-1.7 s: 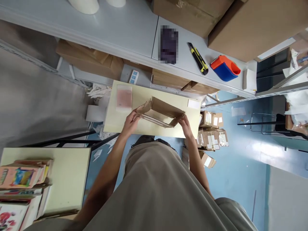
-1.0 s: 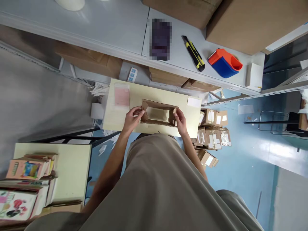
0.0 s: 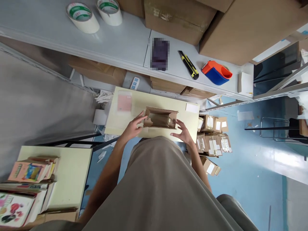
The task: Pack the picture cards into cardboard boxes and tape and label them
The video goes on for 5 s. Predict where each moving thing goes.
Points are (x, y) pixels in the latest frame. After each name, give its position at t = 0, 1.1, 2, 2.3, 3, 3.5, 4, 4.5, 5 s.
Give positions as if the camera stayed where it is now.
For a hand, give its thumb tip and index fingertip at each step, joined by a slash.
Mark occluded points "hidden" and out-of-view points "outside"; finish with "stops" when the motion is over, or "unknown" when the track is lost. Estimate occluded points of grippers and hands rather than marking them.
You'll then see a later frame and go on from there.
orange and blue tape dispenser: (217, 73) (217, 73) (217, 73) (217, 73) (217, 73) (214, 73) (183, 104) (167, 111) (156, 113)
left hand: (144, 126)/(148, 117) (150, 117)/(149, 115) (150, 118)/(147, 116) (148, 119)/(147, 116) (198, 90)/(197, 91) (198, 92)/(199, 94) (173, 113)/(173, 112) (163, 123)/(161, 122) (149, 116)/(147, 104)
right hand: (171, 133)/(173, 122) (174, 120)/(173, 117) (173, 122)/(171, 119) (174, 123)/(172, 118) (213, 84)/(218, 73) (212, 79)/(215, 74) (183, 111)/(184, 108) (163, 119)/(166, 115) (156, 124)/(163, 117)

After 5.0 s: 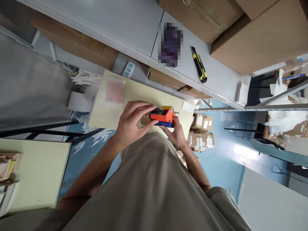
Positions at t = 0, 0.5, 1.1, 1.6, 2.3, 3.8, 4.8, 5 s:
orange and blue tape dispenser: (163, 117) (162, 117) (158, 121) (156, 129) (163, 123) (155, 120) (150, 123) (149, 125)
left hand: (157, 120)/(156, 107) (152, 124)/(155, 113) (147, 125)/(151, 116) (148, 121)/(148, 121) (136, 114)/(137, 116) (150, 125)/(143, 110) (146, 124)/(145, 110) (146, 124)/(146, 108)
right hand: (160, 126)/(166, 119) (158, 127)/(164, 118) (157, 131)/(162, 123) (156, 136)/(163, 127) (159, 128)/(175, 127) (152, 124)/(166, 124) (147, 128)/(160, 126) (146, 130)/(159, 128)

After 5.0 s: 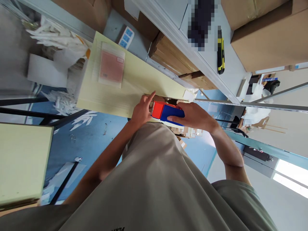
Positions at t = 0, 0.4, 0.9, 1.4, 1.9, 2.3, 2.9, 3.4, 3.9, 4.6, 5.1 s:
small brown cardboard box: (165, 104) (167, 105) (167, 105) (168, 107) (167, 105) (164, 105) (165, 105) (166, 105) (166, 105) (182, 109) (182, 109)
orange and blue tape dispenser: (167, 112) (166, 115) (169, 114) (182, 112) (179, 108) (179, 107) (186, 110) (200, 116) (191, 113) (211, 104) (236, 72)
left hand: (153, 110)/(154, 93) (156, 109)/(163, 98) (157, 109)/(159, 106) (157, 110)/(158, 103) (157, 109)/(157, 99) (155, 101)/(151, 100) (158, 100)/(157, 101) (160, 99)/(159, 101) (161, 99)/(159, 100) (199, 99)/(199, 92) (230, 94)/(241, 85)
right hand: (166, 118)/(176, 116) (165, 121)/(176, 119) (168, 119)/(179, 118) (180, 115)/(190, 116) (178, 110)/(183, 110) (178, 110)/(180, 108) (185, 113)/(186, 110) (198, 117)/(202, 119) (190, 115)/(192, 114) (210, 108)/(211, 107) (232, 78)/(234, 72)

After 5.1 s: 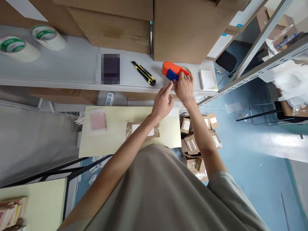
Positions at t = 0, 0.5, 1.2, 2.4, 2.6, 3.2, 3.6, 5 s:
small brown cardboard box: (143, 130) (143, 130) (145, 129) (145, 127) stops
left hand: (173, 95)/(176, 81) (131, 126)/(127, 121) (136, 130)/(133, 130) (128, 134)/(130, 130) (132, 127)/(131, 123) (133, 129)/(129, 127) (129, 130)/(128, 132) (88, 130)/(89, 131)
right hand: (175, 79)/(176, 73) (165, 113)/(167, 108) (156, 128)/(160, 124) (162, 128)/(162, 125) (160, 124)/(160, 123) (159, 125)/(161, 126) (165, 123)/(163, 130) (103, 125)/(104, 124)

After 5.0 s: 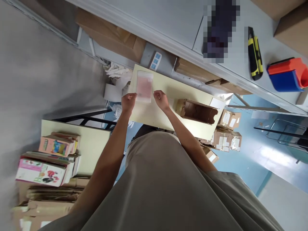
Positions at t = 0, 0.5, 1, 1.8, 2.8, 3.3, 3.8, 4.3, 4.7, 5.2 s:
small brown cardboard box: (197, 112) (197, 112) (197, 112) (195, 111) (194, 113) (193, 108) (190, 109) (189, 109) stops
pink picture cards in translucent sleeve: (144, 87) (144, 85) (151, 86) (215, 106) (201, 112) (197, 111) (197, 111) hidden hidden hidden

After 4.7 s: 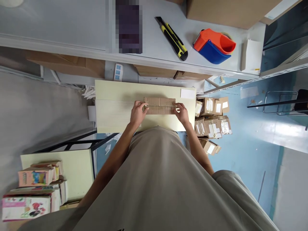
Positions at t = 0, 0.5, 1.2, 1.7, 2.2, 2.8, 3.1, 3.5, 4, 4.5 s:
orange and blue tape dispenser: (214, 46) (214, 46) (214, 46) (214, 46) (197, 70) (157, 108) (148, 117) (142, 122) (132, 124) (129, 122)
left hand: (147, 108)/(148, 105) (148, 105)/(148, 105) (147, 106)/(148, 103) (189, 71)/(192, 70) (174, 95)/(175, 97) (150, 119)/(151, 116) (127, 112)/(138, 109) (123, 115)/(129, 116) (118, 117)/(128, 117) (115, 118)/(123, 119)
right hand: (174, 108)/(172, 105) (173, 105)/(173, 105) (178, 106)/(176, 106) (209, 60)/(214, 48) (191, 80)/(197, 70) (150, 116)/(159, 109) (145, 127)/(155, 118) (141, 132)/(148, 121) (139, 133)/(145, 119) (136, 131)/(140, 117)

